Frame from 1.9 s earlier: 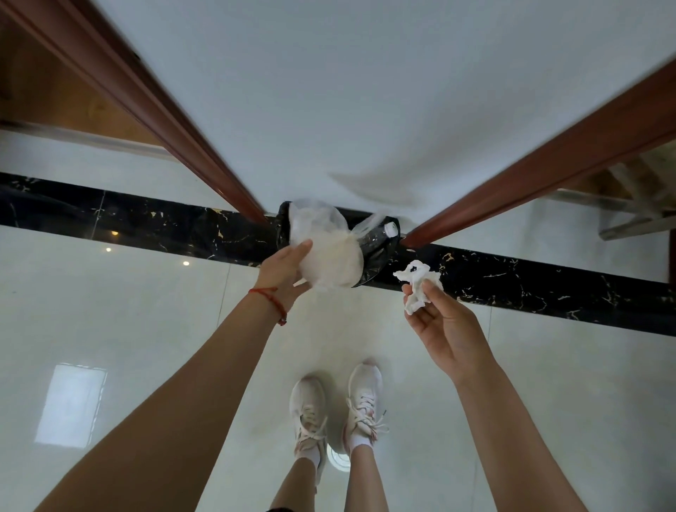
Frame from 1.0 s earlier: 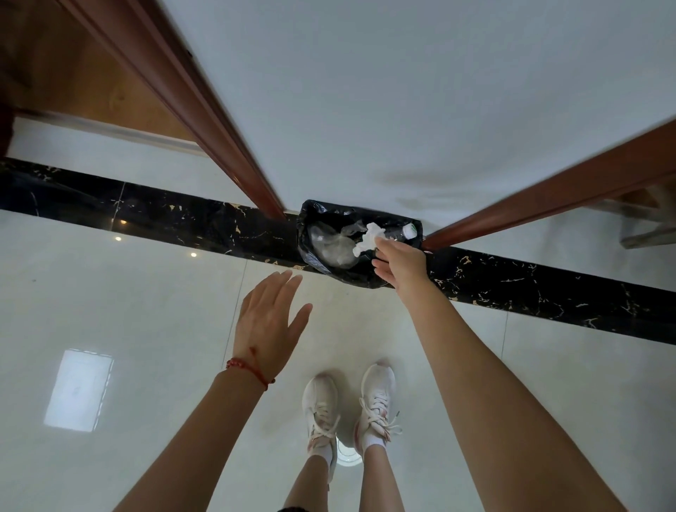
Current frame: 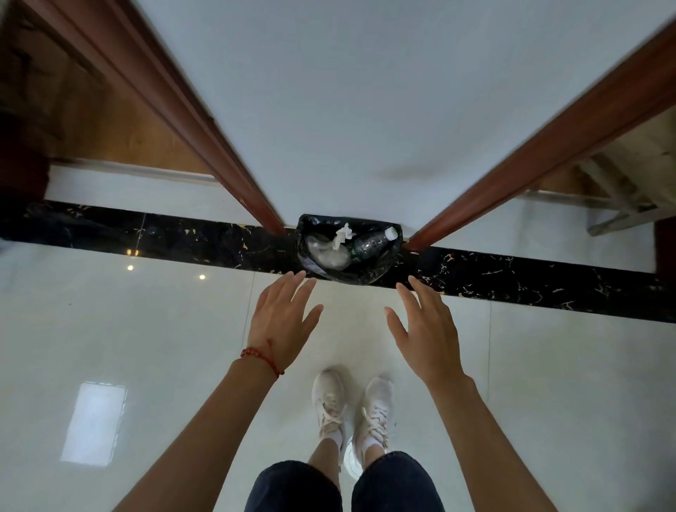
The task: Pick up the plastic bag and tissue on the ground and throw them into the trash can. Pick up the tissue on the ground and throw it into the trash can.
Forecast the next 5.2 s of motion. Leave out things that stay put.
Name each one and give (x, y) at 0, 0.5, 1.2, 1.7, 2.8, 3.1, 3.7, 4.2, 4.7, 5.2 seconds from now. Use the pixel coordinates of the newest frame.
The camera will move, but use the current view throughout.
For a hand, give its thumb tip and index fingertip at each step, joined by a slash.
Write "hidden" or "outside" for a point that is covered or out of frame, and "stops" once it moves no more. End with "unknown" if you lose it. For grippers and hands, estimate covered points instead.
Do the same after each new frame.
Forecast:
left hand: (317, 304)/(309, 277) (350, 378)/(343, 338) (523, 511)/(525, 437) outside unknown
right hand: (390, 310)/(401, 288) (433, 385)/(450, 354) outside outside unknown

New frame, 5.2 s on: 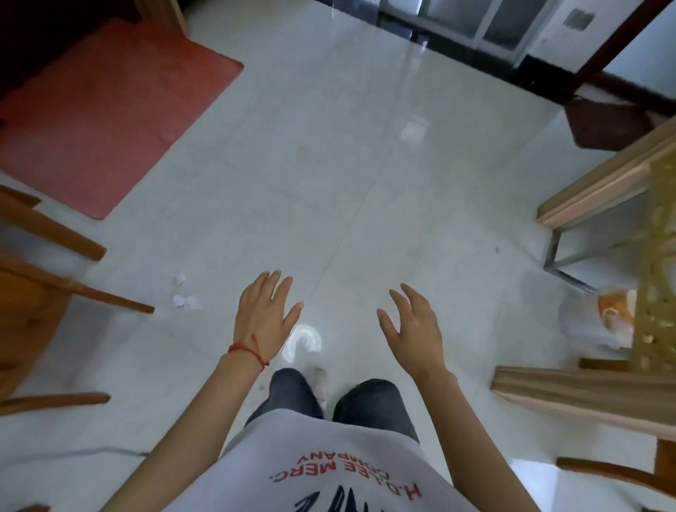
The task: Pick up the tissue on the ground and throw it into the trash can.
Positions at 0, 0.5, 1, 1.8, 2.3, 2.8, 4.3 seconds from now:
left hand: (300, 302)/(283, 285) (225, 225)/(209, 230) (173, 228)/(150, 240) (113, 211)/(92, 219) (127, 218)/(120, 236) (162, 257)/(155, 266) (182, 297)/(180, 300)
right hand: (381, 311)/(392, 293) (295, 203)/(296, 188) (225, 174)/(217, 165) (141, 165)/(137, 163) (144, 193)/(139, 190) (170, 229)/(163, 227) (185, 267)/(177, 265)

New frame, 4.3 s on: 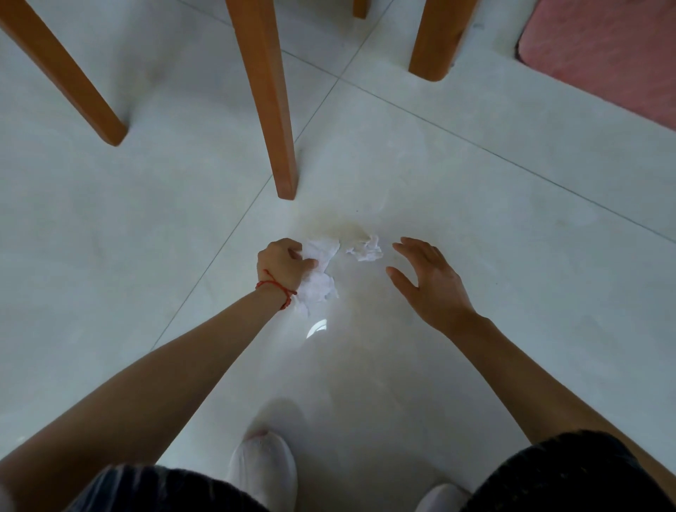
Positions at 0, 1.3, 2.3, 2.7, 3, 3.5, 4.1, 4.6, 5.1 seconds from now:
large thin white tissue: (317, 272) (300, 272) (314, 346) hidden hidden hidden hidden hidden hidden
small white tissue scrap: (365, 249) (369, 253) (473, 356) hidden hidden hidden hidden hidden hidden
left hand: (312, 259)/(305, 255) (285, 268)/(275, 275) (296, 337)/(271, 343) unknown
right hand: (390, 268)/(395, 242) (365, 257)/(366, 253) (459, 364)/(461, 355) unknown

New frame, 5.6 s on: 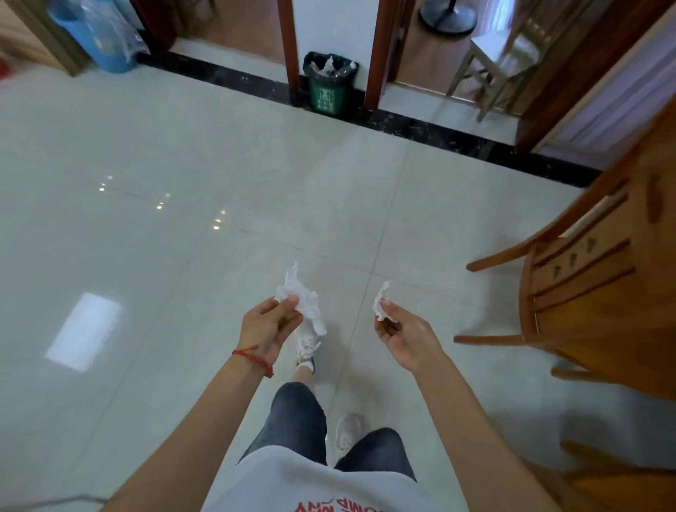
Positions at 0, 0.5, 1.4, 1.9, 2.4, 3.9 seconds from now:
large thin white tissue: (302, 299) (276, 199) (287, 85) (285, 43) (298, 33) (331, 67)
small white tissue scrap: (380, 301) (341, 159) (344, 13) outside outside (336, 3)
left hand: (296, 298)/(296, 301) (263, 160)/(262, 156) (281, 20)/(281, 14) outside outside (315, 17)/(316, 20)
right hand: (377, 303)/(379, 302) (341, 169)/(340, 170) (344, 28)/(344, 31) outside outside (337, 21)/(337, 20)

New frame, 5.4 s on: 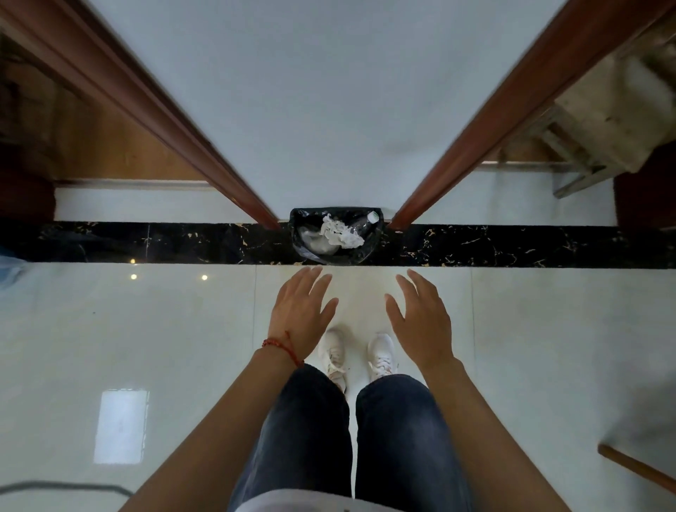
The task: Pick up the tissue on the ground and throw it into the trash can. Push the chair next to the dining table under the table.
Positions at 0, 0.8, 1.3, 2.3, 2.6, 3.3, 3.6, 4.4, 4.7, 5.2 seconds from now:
wooden dining chair: (639, 468) (639, 468) (639, 468) (639, 468) (639, 468) (639, 468) (639, 468) outside outside outside
left hand: (332, 299)/(325, 275) (495, 348)/(495, 300) outside outside outside outside outside outside outside outside
right hand: (389, 295)/(399, 276) (557, 406)/(574, 375) outside outside outside outside outside outside outside outside

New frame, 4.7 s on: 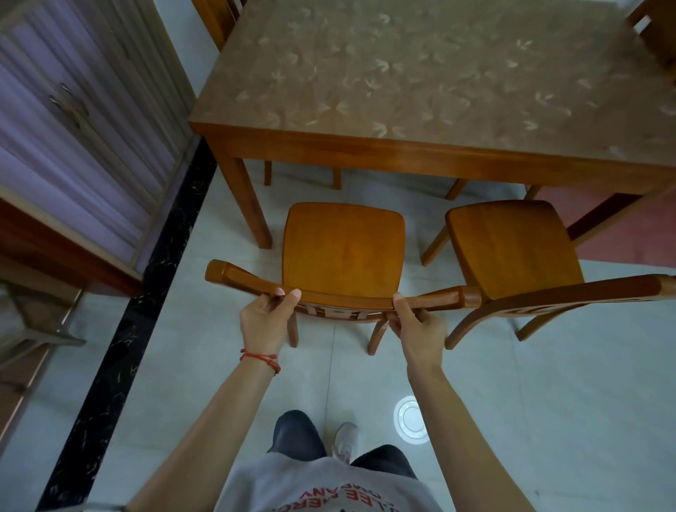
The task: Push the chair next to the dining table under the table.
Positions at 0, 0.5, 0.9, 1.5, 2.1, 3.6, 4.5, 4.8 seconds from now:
wooden dining chair: (342, 274) (343, 268) (342, 253) (343, 228) (345, 200) (352, 173) (347, 167) (347, 167)
left hand: (296, 289)/(293, 302) (297, 275)/(295, 290) (296, 240)/(293, 250) (306, 196)/(303, 204) (314, 150)/(312, 157) (321, 122)/(320, 122) (319, 143)/(306, 130) (299, 164)/(286, 144)
right hand: (396, 293)/(393, 304) (397, 279)/(392, 290) (391, 249)/(385, 259) (395, 206)/(391, 211) (391, 161)/(388, 167) (394, 125)/(391, 134) (386, 145)/(394, 144) (374, 175)/(390, 160)

